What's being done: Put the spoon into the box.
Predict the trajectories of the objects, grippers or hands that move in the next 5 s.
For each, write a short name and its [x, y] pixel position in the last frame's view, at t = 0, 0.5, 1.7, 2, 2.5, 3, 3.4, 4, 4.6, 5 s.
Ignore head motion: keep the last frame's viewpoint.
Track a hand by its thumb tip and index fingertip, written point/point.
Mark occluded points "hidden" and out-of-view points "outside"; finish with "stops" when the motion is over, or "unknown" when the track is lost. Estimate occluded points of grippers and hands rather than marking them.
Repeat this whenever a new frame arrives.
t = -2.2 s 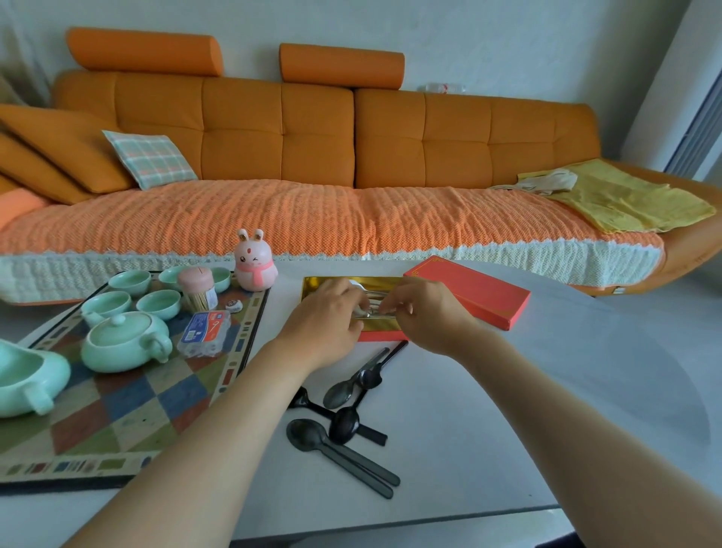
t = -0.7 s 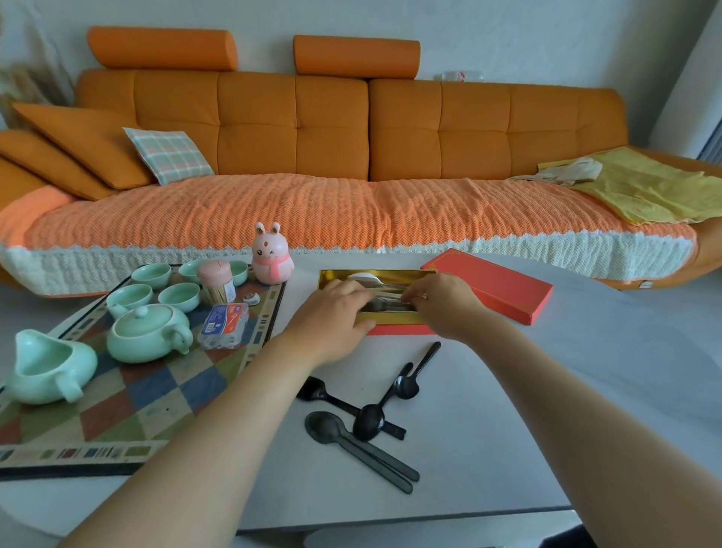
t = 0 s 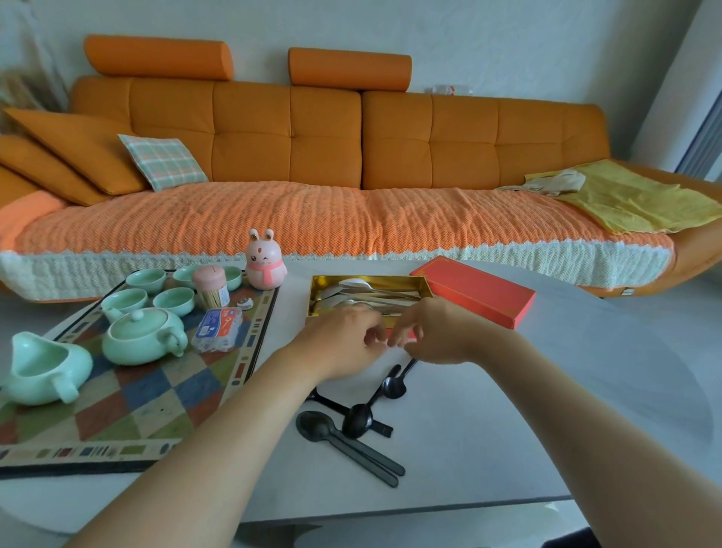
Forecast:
small black spoon: [404, 373] [390, 353] [377, 307] [379, 309] [379, 309] hidden hidden hidden hidden hidden
glossy black round spoon: [370, 403] [370, 403] [370, 403] [370, 403] [357, 385] [363, 289] [374, 294] stops
black flat-handled spoon: [338, 408] [338, 408] [338, 408] [338, 408] [338, 408] [338, 408] [338, 408] [338, 408] [341, 393] [343, 352]
left hand: [386, 341]/[383, 339] [381, 351]/[392, 347] [368, 327]/[364, 286] [361, 323]/[359, 317] [366, 378]/[359, 369] [341, 297]/[337, 274] [373, 315]/[365, 280] [360, 312]/[361, 282] [313, 386]/[323, 366] [327, 352]/[336, 338]
right hand: [411, 341]/[388, 349] [401, 348]/[397, 349] [386, 303]/[382, 315] [384, 329]/[365, 339] [368, 377]/[367, 375] [400, 286]/[383, 288] [413, 288]/[390, 291] [392, 292]/[369, 295] [334, 392]/[329, 385] [358, 347]/[346, 349]

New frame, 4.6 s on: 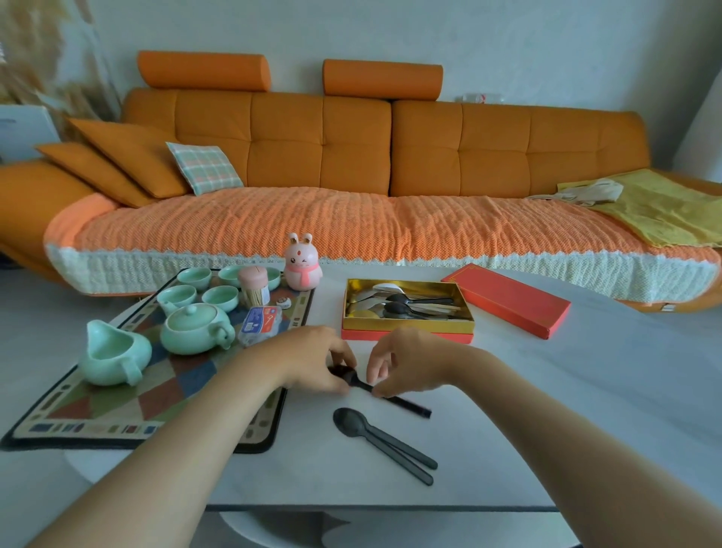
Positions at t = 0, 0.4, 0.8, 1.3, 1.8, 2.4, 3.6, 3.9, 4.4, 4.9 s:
black flat-handled spoon: [378, 391] [381, 352] [420, 290] [413, 303] [415, 303] [418, 303] hidden hidden hidden hidden
dark gray plastic spoon: [380, 445] [380, 445] [380, 445] [380, 445] [380, 445] [381, 423] [423, 303] [414, 307] [417, 301] [417, 301]
left hand: [352, 383]/[360, 365] [364, 352]/[373, 339] [382, 294]/[391, 269] [396, 317]/[393, 289] [395, 318]/[396, 309] [361, 412]/[372, 392] [393, 303]/[401, 286] [398, 317]/[399, 290] [409, 334]/[402, 290] [400, 338]/[404, 332]
right hand: [371, 390]/[366, 383] [393, 349]/[382, 350] [444, 287]/[422, 290] [432, 293]/[410, 293] [422, 309]/[403, 310] [370, 427]/[376, 405] [436, 292]/[423, 295] [428, 295]/[413, 301] [428, 309]/[415, 308] [421, 348]/[416, 343]

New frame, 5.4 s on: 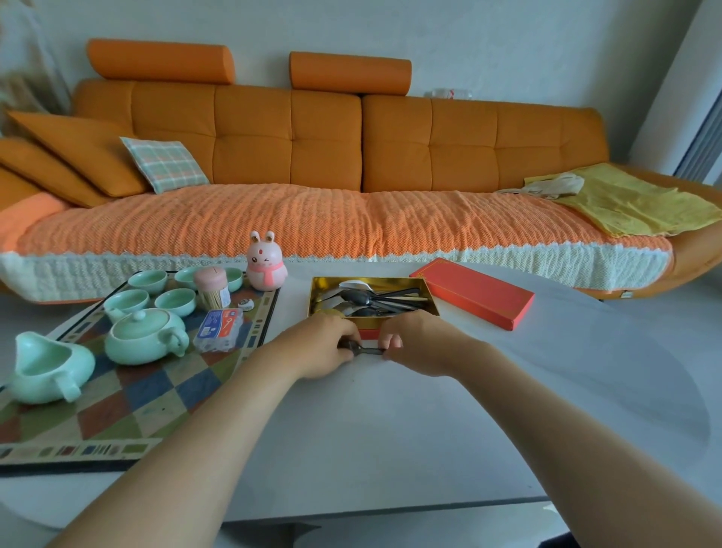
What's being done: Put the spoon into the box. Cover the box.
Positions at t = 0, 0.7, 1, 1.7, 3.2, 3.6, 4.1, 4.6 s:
dark gray plastic spoon: [375, 351] [377, 303] [369, 304] hidden hidden hidden hidden hidden
red box lid: [473, 290] [473, 290] [473, 290] [489, 286] [374, 288] [370, 296] stops
left hand: [355, 352]/[363, 346] [356, 310]/[363, 293] [357, 317]/[358, 294] [449, 285]/[445, 269] [334, 299]/[323, 280] [326, 317]/[324, 295] [339, 289]/[331, 271] [338, 288]/[324, 272]
right hand: [383, 349]/[380, 349] [395, 298]/[383, 301] [381, 305]/[380, 318] [496, 311]/[486, 295] [421, 312]/[401, 288] [417, 329]/[400, 305] [398, 291]/[408, 271] [399, 287]/[405, 272]

